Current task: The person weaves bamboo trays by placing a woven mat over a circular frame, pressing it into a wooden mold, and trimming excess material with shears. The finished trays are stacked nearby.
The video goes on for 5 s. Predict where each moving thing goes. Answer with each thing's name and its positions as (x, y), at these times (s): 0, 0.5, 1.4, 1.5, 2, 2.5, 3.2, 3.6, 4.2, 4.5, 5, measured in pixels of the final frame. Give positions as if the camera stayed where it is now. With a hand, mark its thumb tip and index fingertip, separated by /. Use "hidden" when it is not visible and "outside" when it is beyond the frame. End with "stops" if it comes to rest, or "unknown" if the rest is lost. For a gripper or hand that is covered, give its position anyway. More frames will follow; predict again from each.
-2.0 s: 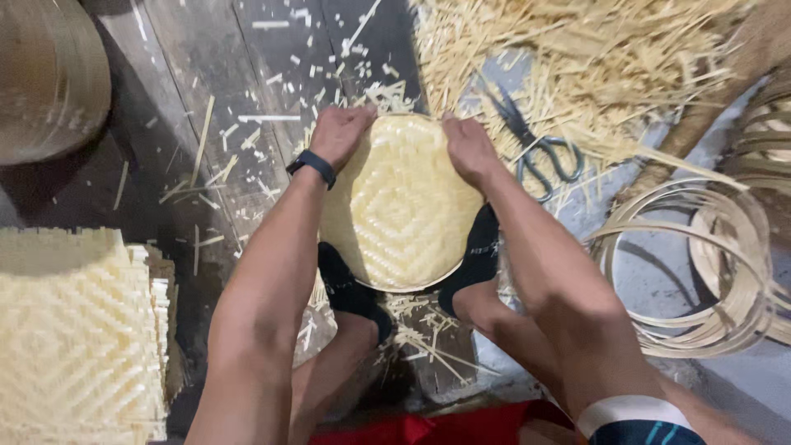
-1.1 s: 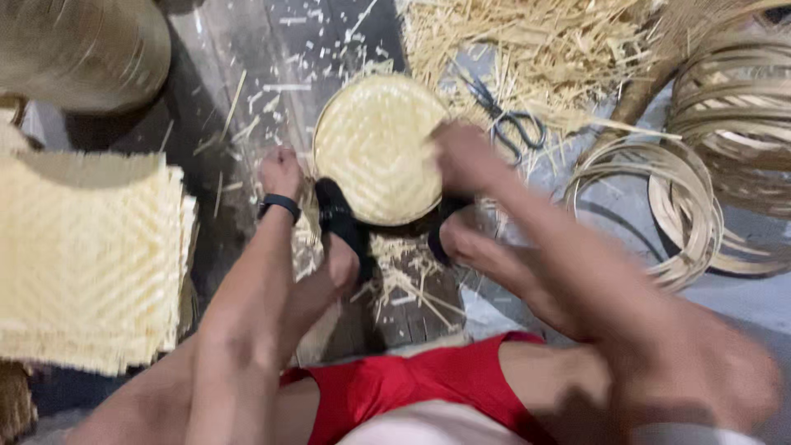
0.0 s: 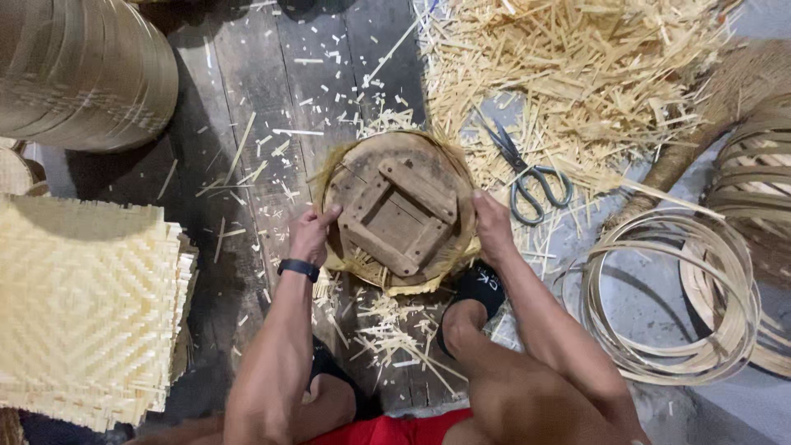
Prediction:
round woven bamboo tray: (397, 210) (394, 220) (393, 228) (392, 229) (390, 218) (388, 218) (396, 220) (399, 221) (397, 225) (396, 226) (392, 219)
round wooden mold: (397, 208) (393, 217) (393, 228) (393, 228) (390, 219) (388, 218) (396, 221) (399, 222) (397, 226) (396, 227) (390, 221)
metal shears: (520, 168) (520, 168) (520, 168) (520, 168) (522, 178) (497, 223) (489, 203) (495, 202) (463, 182) (466, 184) (452, 184)
left hand: (339, 199)/(336, 204) (347, 209)/(328, 213) (380, 237)/(331, 207) (403, 220)/(348, 195) (430, 214)/(372, 204) (439, 199)/(377, 198) (454, 231)/(402, 200) (449, 255)/(414, 207) (421, 274)/(418, 218) (403, 283)/(416, 231) (442, 233)/(395, 190)
right hand: (470, 188)/(460, 194) (402, 213)/(406, 168) (414, 219)/(412, 186) (478, 197)/(493, 176) (524, 220)/(546, 196) (494, 240)/(518, 228) (493, 219)/(512, 219) (490, 216)/(517, 208) (487, 206)/(505, 200) (480, 201)/(500, 192) (471, 208)/(497, 191)

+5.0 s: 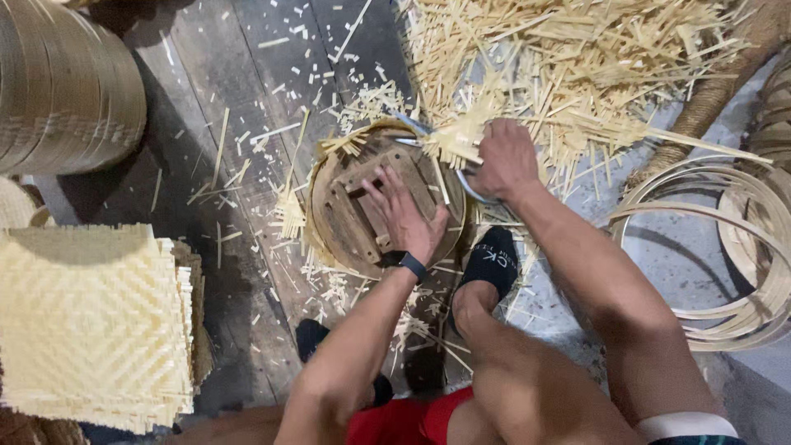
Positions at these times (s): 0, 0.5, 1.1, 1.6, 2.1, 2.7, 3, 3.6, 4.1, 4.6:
round woven bamboo tray: (388, 198) (383, 201) (385, 204) (383, 200) (385, 201) (385, 206) (386, 206) (387, 214) stops
round wooden mold: (387, 200) (383, 202) (385, 204) (383, 201) (385, 202) (385, 206) (386, 206) (387, 216) stops
metal shears: (452, 150) (462, 150) (478, 158) (460, 147) (453, 149) (461, 150) (440, 143) (530, 140) stops
left hand: (444, 206)/(388, 166) (429, 236)/(404, 175) (405, 264)/(424, 202) (440, 220)/(390, 184) (437, 241)/(406, 192) (409, 268)/(411, 208) (400, 273)/(410, 218) (402, 152)/(398, 146) (435, 161)/(424, 151) (330, 164)/(324, 165)
right hand: (475, 174)/(504, 152) (494, 165)/(507, 157) (490, 171)/(516, 159) (476, 170)/(494, 154) (472, 174)/(498, 175) (477, 167)/(500, 160) (463, 165)/(487, 144) (511, 183)/(539, 164) (450, 220)/(456, 224) (448, 229)/(450, 225)

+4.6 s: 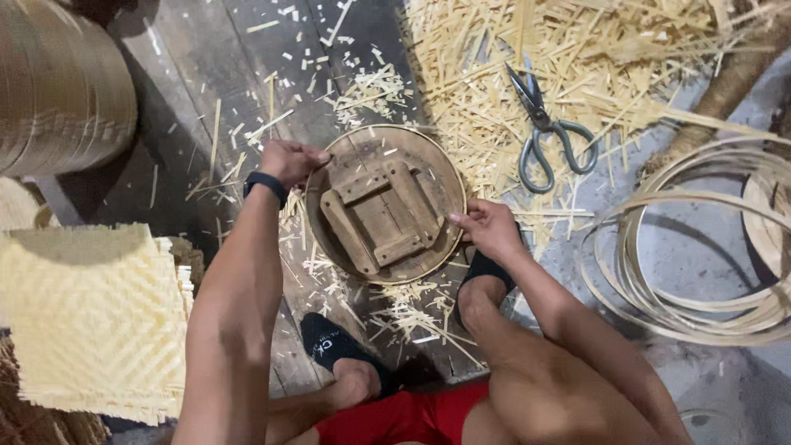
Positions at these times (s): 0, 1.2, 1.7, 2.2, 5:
round woven bamboo tray: (386, 204) (388, 168) (366, 132) (224, 125) hidden
round wooden mold: (384, 206) (385, 171) (388, 152) (426, 182) (346, 157)
left hand: (329, 154)/(323, 154) (377, 244)/(372, 247) (339, 226)/(309, 199) (141, 214)/(171, 188) unknown
right hand: (453, 218)/(456, 213) (459, 201)/(469, 195) (435, 135)/(413, 129) (495, 169)/(458, 160) (473, 198)/(475, 192)

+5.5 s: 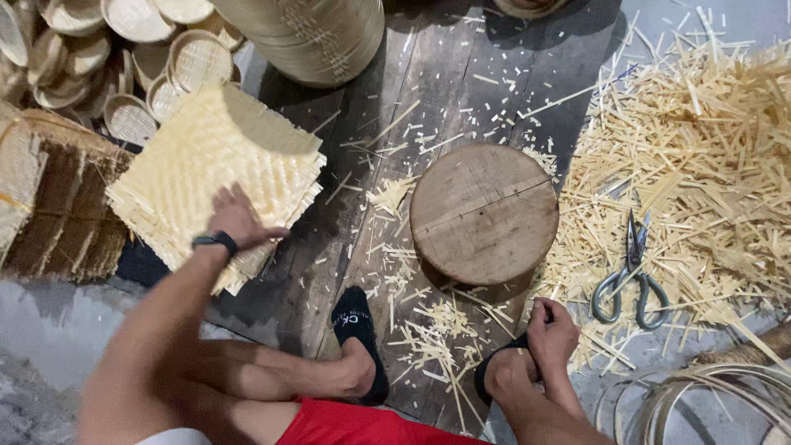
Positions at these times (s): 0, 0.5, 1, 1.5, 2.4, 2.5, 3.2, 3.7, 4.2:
square woven bamboo mat: (215, 179) (203, 148) (494, 227) (489, 222) (489, 221) (485, 225) stops
left hand: (279, 230)/(230, 182) (219, 199)/(223, 199) (431, 303)/(458, 284) (419, 213)/(408, 208) (416, 217)/(403, 205) (410, 219)/(396, 207) (380, 211)/(348, 180) (377, 212)/(352, 180) (542, 269)/(546, 218)
right hand: (539, 304)/(541, 300) (540, 302)/(541, 298) (585, 273)/(567, 265) (549, 271)/(574, 259) (473, 267)/(489, 231) (477, 276)/(496, 239) outside outside outside

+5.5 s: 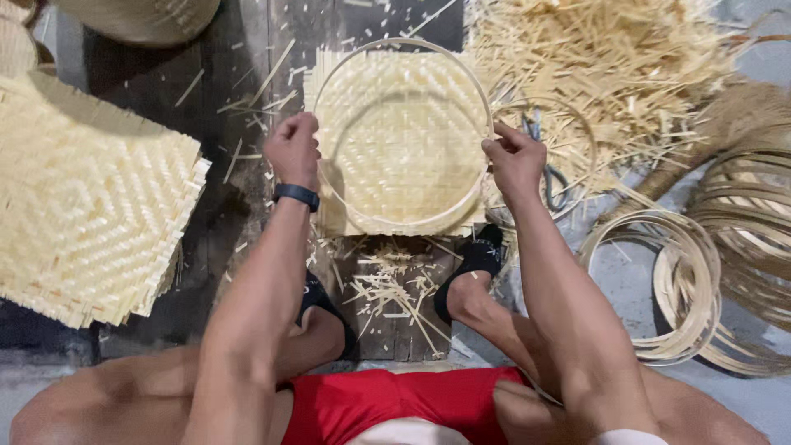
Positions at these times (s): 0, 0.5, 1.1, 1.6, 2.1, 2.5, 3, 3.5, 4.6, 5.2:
square woven bamboo mat: (399, 142) (399, 142) (399, 142) (399, 142) (401, 160) (395, 167) (391, 169) (390, 171) (394, 152) (388, 174)
thin bamboo hoop: (403, 133) (397, 145) (396, 149) (394, 152) (397, 168) (393, 171) (389, 173) (388, 174) (392, 152) (385, 177)
left hand: (309, 114)/(310, 112) (322, 145)/(315, 132) (329, 148)/(322, 140) (325, 151)/(319, 144) (395, 77)/(390, 73) (391, 80)/(387, 86) (395, 85)/(385, 102) (357, 89)/(347, 107) (300, 128)/(310, 135) (284, 145)/(319, 152)
right hand: (484, 140)/(490, 122) (469, 146)/(476, 141) (466, 146)/(473, 143) (469, 143)/(473, 141) (367, 230)/(362, 189) (409, 85)/(419, 70) (446, 94)/(443, 118) (445, 98)/(437, 119) (465, 151)/(470, 158) (483, 149)/(453, 152)

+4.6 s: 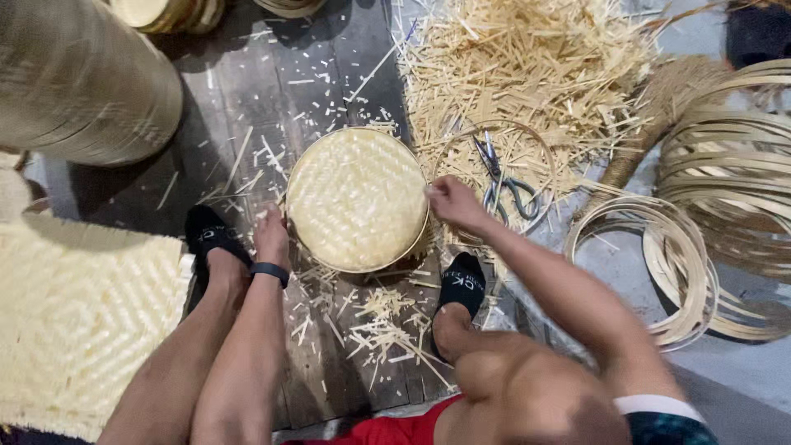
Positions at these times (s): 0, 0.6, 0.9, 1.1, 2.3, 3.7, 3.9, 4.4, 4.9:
round wooden mold: hidden (357, 222) (364, 236) (362, 238) (374, 216) (383, 222) (382, 224) (377, 226) (376, 230)
metal shears: (497, 176) (497, 176) (497, 176) (497, 176) (477, 193) (464, 207) (469, 207) (460, 193) (432, 184)
square woven bamboo mat: (357, 199) (356, 221) (364, 235) (361, 237) (375, 217) (383, 224) (382, 224) (377, 226) (376, 231)
thin bamboo hoop: (357, 199) (356, 223) (363, 236) (360, 238) (372, 218) (382, 224) (381, 225) (377, 227) (376, 231)
thin bamboo hoop: (496, 180) (496, 180) (498, 189) (505, 185) (609, 235) stops
left hand: (269, 198)/(281, 201) (257, 217)/(292, 214) (338, 223)/(295, 216) (371, 214)/(315, 219) (413, 243)/(401, 200) (426, 242)/(407, 198) (424, 244)/(406, 198) (409, 262)/(412, 211) (392, 274)/(414, 231)
right hand: (420, 183)/(430, 187) (439, 176)/(415, 185) (480, 254)/(479, 247) (508, 264)/(502, 254) (470, 222)/(486, 220) (466, 227)/(485, 212) (469, 219)/(485, 217) (460, 203)/(473, 189) (452, 203)/(467, 186)

